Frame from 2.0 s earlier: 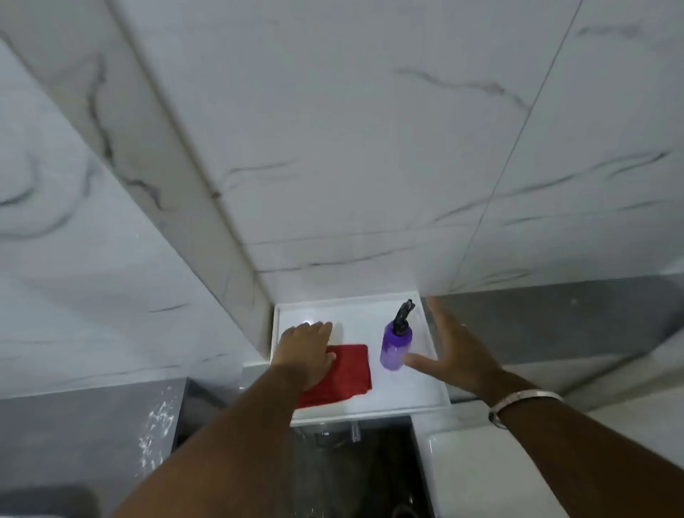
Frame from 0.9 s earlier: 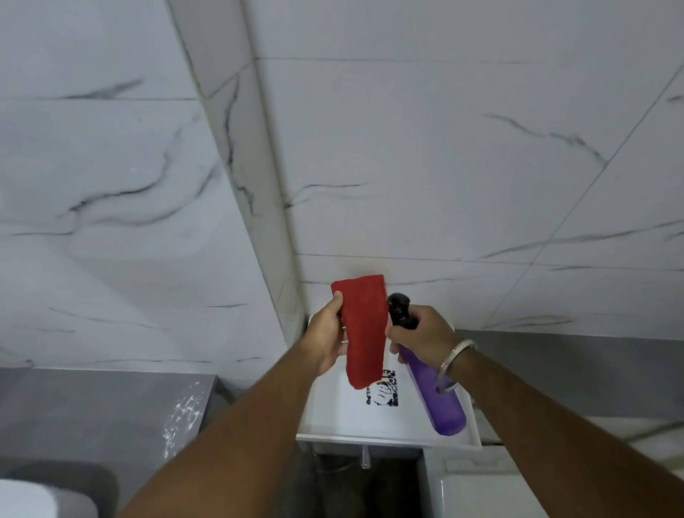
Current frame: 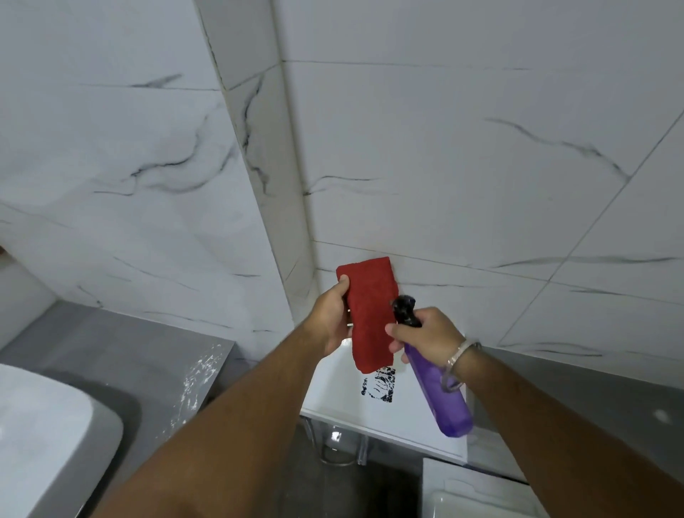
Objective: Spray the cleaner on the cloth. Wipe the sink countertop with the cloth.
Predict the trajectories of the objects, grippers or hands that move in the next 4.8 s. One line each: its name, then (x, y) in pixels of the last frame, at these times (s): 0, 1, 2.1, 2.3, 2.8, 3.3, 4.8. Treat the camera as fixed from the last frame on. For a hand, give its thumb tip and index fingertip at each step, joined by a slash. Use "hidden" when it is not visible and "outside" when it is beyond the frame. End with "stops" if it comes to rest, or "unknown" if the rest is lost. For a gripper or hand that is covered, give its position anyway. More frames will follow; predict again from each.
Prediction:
red cloth: (371, 313) (320, 324) (179, 350) (179, 323) (193, 358) (195, 361) (180, 395)
purple spray bottle: (434, 377) (391, 361) (335, 360) hidden hidden hidden hidden
left hand: (344, 278)/(370, 291) (305, 289)/(322, 300) (144, 338)/(149, 331) (144, 325)/(153, 317) (90, 361)/(92, 346) (90, 359)/(92, 346) outside
right hand: (386, 328)/(391, 333) (381, 314)/(389, 312) (186, 354)/(192, 349) (199, 331)/(197, 321) (205, 369)/(194, 345) (198, 371)/(192, 346) (187, 405)/(178, 379)

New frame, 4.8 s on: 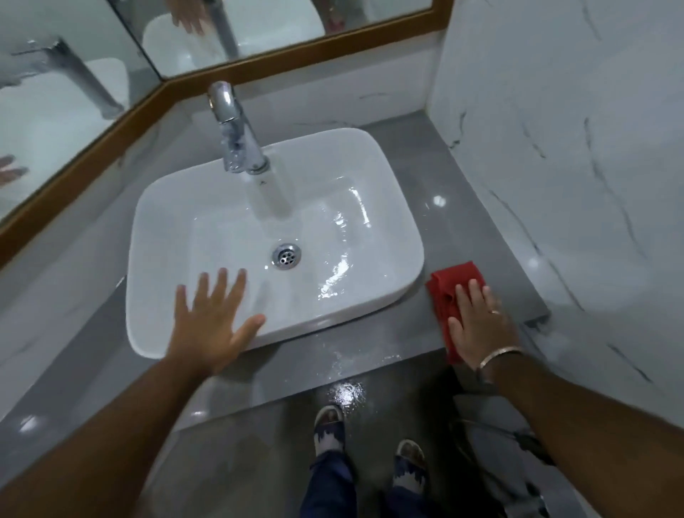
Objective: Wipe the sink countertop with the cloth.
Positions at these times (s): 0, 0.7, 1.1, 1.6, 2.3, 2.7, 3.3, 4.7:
red cloth: (454, 304) (434, 313) (233, 393) (482, 291) (297, 369) (177, 399) (150, 432) (166, 376)
left hand: (259, 315)/(240, 271) (232, 321)/(218, 274) (235, 321)/(220, 273) (239, 321)/(222, 275) (170, 353)/(170, 310) (66, 393)/(72, 352) (93, 369)/(109, 338) (97, 372)/(114, 342)
right hand: (454, 322)/(465, 289) (423, 332)/(440, 311) (232, 420)/(230, 387) (471, 290)/(497, 273) (311, 404)/(307, 362) (182, 434)/(183, 393) (166, 448)/(147, 418) (157, 392)/(155, 356)

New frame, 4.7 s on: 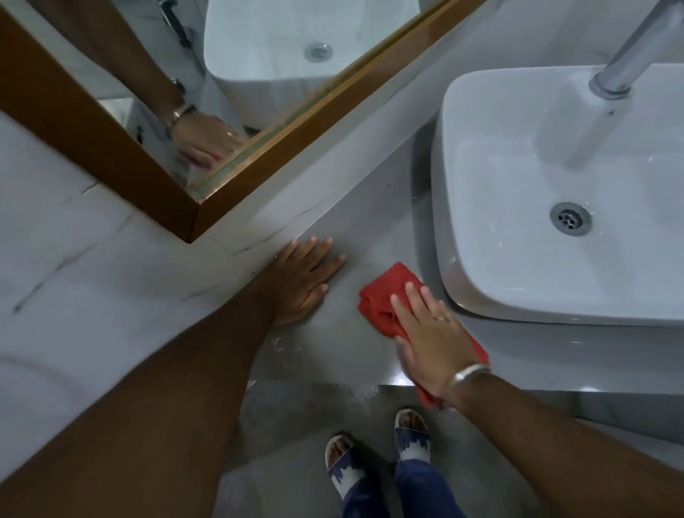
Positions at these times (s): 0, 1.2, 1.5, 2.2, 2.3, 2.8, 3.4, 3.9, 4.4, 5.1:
red cloth: (406, 318) (297, 333) (285, 350) (345, 326) (311, 339) (268, 326) (236, 379) (242, 378) (346, 382) (363, 391)
left hand: (322, 288)/(334, 259) (143, 328)/(185, 267) (147, 325)/(187, 269) (117, 319)/(78, 247) (94, 306)/outside (81, 272)/outside (82, 267)/outside (87, 272)/outside (83, 283)/outside (346, 397)/(331, 339)
right hand: (394, 333)/(393, 291) (260, 374)/(271, 332) (288, 384)/(295, 344) (319, 345)/(330, 303) (302, 377)/(299, 334) (259, 369)/(252, 324) (243, 418)/(211, 375) (282, 404)/(253, 376) (388, 417)/(340, 388) (354, 385)/(355, 356)

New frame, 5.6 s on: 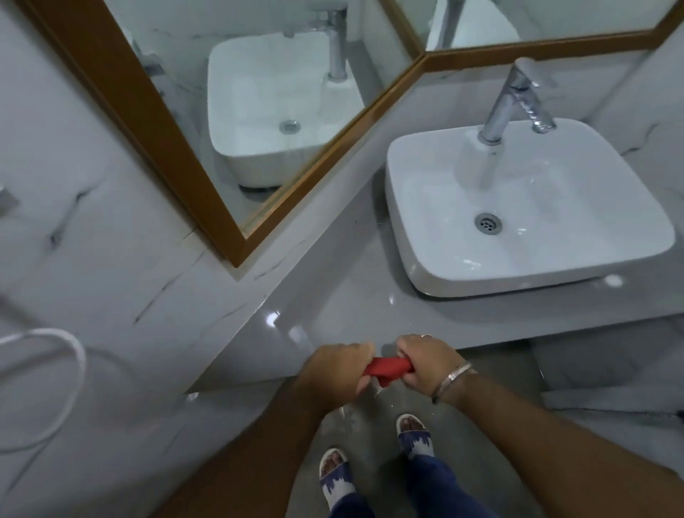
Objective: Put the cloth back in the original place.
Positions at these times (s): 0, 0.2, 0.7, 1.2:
red cloth: (388, 370) (433, 387) outside outside
left hand: (368, 374)/(364, 360) (416, 361)/(420, 337) outside outside
right hand: (406, 376)/(405, 359) (445, 401)/(453, 359) outside outside

